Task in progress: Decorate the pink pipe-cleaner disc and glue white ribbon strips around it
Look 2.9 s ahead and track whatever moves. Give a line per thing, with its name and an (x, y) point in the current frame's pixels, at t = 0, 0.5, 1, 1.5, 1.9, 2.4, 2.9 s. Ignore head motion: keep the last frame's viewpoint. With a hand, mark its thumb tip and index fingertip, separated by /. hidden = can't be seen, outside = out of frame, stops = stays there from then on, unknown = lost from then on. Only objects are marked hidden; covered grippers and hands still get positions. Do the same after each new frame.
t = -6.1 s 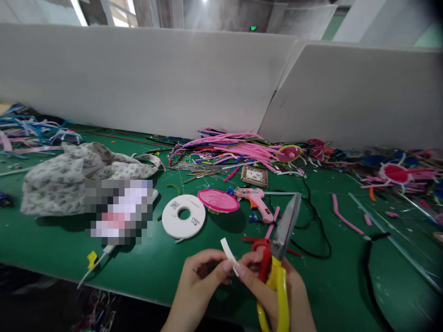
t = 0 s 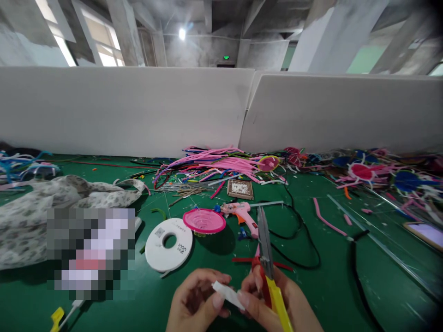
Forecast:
red and yellow handled scissors: (269, 276) (266, 281) (269, 285) (277, 287) (275, 289) (280, 288) (276, 295)
left hand: (223, 293)/(221, 283) (226, 300)/(217, 291) (227, 294)/(218, 290) (225, 291)/(215, 274) (223, 287)/(218, 277) (232, 292)/(221, 270) (233, 294)/(235, 298)
right hand: (238, 294)/(254, 291) (234, 308)/(251, 296) (236, 305)/(251, 297) (238, 307)/(257, 301) (240, 303)/(256, 299) (243, 300)/(260, 298) (239, 296)/(256, 301)

